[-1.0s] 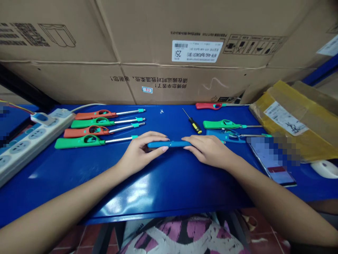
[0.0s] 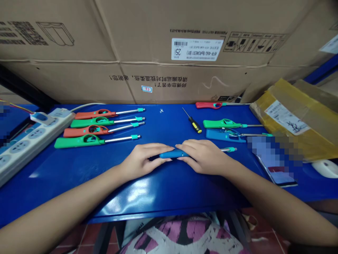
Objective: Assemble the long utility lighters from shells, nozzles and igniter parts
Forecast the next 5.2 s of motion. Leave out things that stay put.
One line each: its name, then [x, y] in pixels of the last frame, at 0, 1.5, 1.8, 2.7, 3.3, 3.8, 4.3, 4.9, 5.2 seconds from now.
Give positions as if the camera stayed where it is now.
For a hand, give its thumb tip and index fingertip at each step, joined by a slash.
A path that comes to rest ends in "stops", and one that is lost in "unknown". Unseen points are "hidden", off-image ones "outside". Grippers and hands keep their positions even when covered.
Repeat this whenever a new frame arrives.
black and yellow screwdriver: [193, 123] [183, 127] [179, 124] [178, 124] [185, 126] [192, 130] [193, 121] [193, 128] [184, 128]
small silver screw: hidden hidden hidden hidden [163, 126] [165, 147] [165, 139] [159, 130] [156, 128]
left hand: [168, 161]/[176, 151] [170, 157]/[172, 145] [169, 161]/[174, 151] [169, 162]/[174, 152] [168, 163]/[173, 152] [166, 151]/[166, 140] [163, 142]/[166, 141] [154, 133]/[153, 128] [149, 132]/[150, 127]
right hand: [180, 159]/[176, 147] [185, 131]/[186, 127] [182, 129]/[183, 126] [181, 130]/[182, 125] [192, 126]/[191, 124] [205, 116]/[199, 121] [210, 109]/[203, 116] [200, 116]/[203, 123] [194, 127]/[194, 124]

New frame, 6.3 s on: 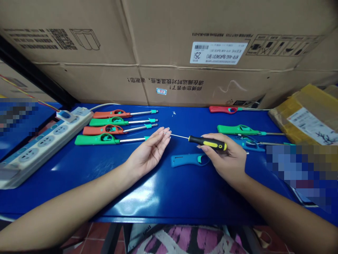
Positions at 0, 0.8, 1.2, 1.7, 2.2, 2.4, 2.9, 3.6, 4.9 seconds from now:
black and yellow screwdriver: [194, 140] [193, 140] [192, 141] [190, 141] [191, 141] [193, 139] [221, 130] [197, 147] [195, 155]
small silver screw: hidden hidden hidden hidden hidden [163, 130] [189, 139] [179, 163] hidden
left hand: [161, 134]/[162, 126] [162, 134]/[163, 127] [161, 134]/[162, 127] [161, 133]/[163, 127] [162, 133]/[164, 125] [163, 133]/[164, 123] [176, 154]/[179, 141] [184, 173]/[185, 160] [184, 173]/[186, 159]
right hand: [201, 145]/[203, 138] [199, 146]/[202, 139] [197, 146]/[200, 143] [195, 149]/[197, 141] [196, 148]/[198, 141] [199, 145]/[201, 138] [233, 120]/[228, 123] [199, 133]/[200, 139] [194, 156]/[195, 152]

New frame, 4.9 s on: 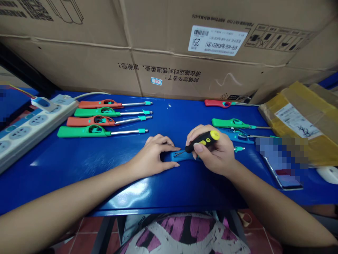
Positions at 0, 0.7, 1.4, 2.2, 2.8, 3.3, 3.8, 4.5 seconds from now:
black and yellow screwdriver: [192, 146] [191, 142] [191, 139] [190, 141] [190, 140] [186, 143] [190, 143] [187, 144]
right hand: [191, 147]/[192, 144] [199, 142]/[196, 114] [191, 141]/[187, 113] [196, 143]/[186, 112] [190, 145]/[187, 129] [190, 149]/[180, 131] [187, 150]/[185, 130] [193, 149]/[183, 135]

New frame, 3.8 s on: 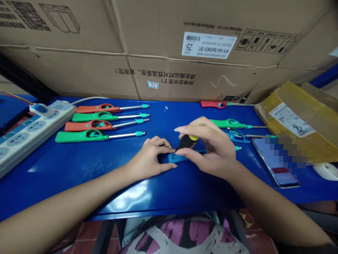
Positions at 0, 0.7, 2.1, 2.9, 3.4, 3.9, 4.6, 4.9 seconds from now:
blue utility lighter: [188, 158] [190, 157] [189, 158] [196, 155] [197, 154] [196, 156] [195, 159] [194, 159]
black and yellow screwdriver: [183, 144] [180, 146] [179, 147] [179, 148] [177, 146] [178, 146] [196, 116] [182, 125]
right hand: [182, 151]/[177, 132] [187, 150]/[176, 136] [184, 153]/[168, 135] [183, 155]/[173, 139] [180, 150]/[170, 138] [175, 155]/[170, 139] [200, 118]/[208, 111] [191, 129]/[188, 125]

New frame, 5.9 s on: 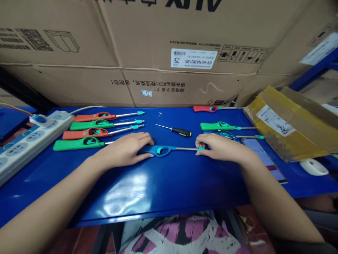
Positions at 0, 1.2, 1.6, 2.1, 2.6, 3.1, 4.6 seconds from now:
blue utility lighter: [165, 150] [172, 148] stops
left hand: [153, 154]/[153, 147] [159, 154]/[161, 143] [162, 156]/[163, 145] [163, 157]/[165, 147] [162, 158]/[165, 148] [160, 156]/[165, 144] [163, 154]/[166, 149]
right hand: [198, 153]/[199, 151] [187, 148]/[185, 147] [184, 151]/[183, 149] [183, 150]/[183, 147] [182, 151]/[182, 151] [182, 151]/[180, 147] [183, 154]/[185, 157]

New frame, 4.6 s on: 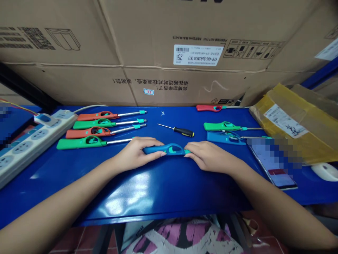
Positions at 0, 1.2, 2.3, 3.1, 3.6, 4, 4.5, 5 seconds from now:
blue utility lighter: [175, 150] [174, 150] [179, 149] [184, 155] [191, 121] [218, 114] [221, 112] [221, 113]
left hand: [165, 155]/[168, 150] [164, 155]/[168, 150] [165, 154]/[169, 150] [166, 160]/[171, 151] [174, 128]/[174, 124] [202, 118]/[200, 114] [205, 116]/[203, 109] [215, 129]/[214, 124]
right hand: [185, 155]/[188, 158] [183, 156]/[183, 156] [187, 149]/[183, 146] [179, 162]/[178, 151] [183, 157]/[183, 156] [181, 157]/[185, 160] stops

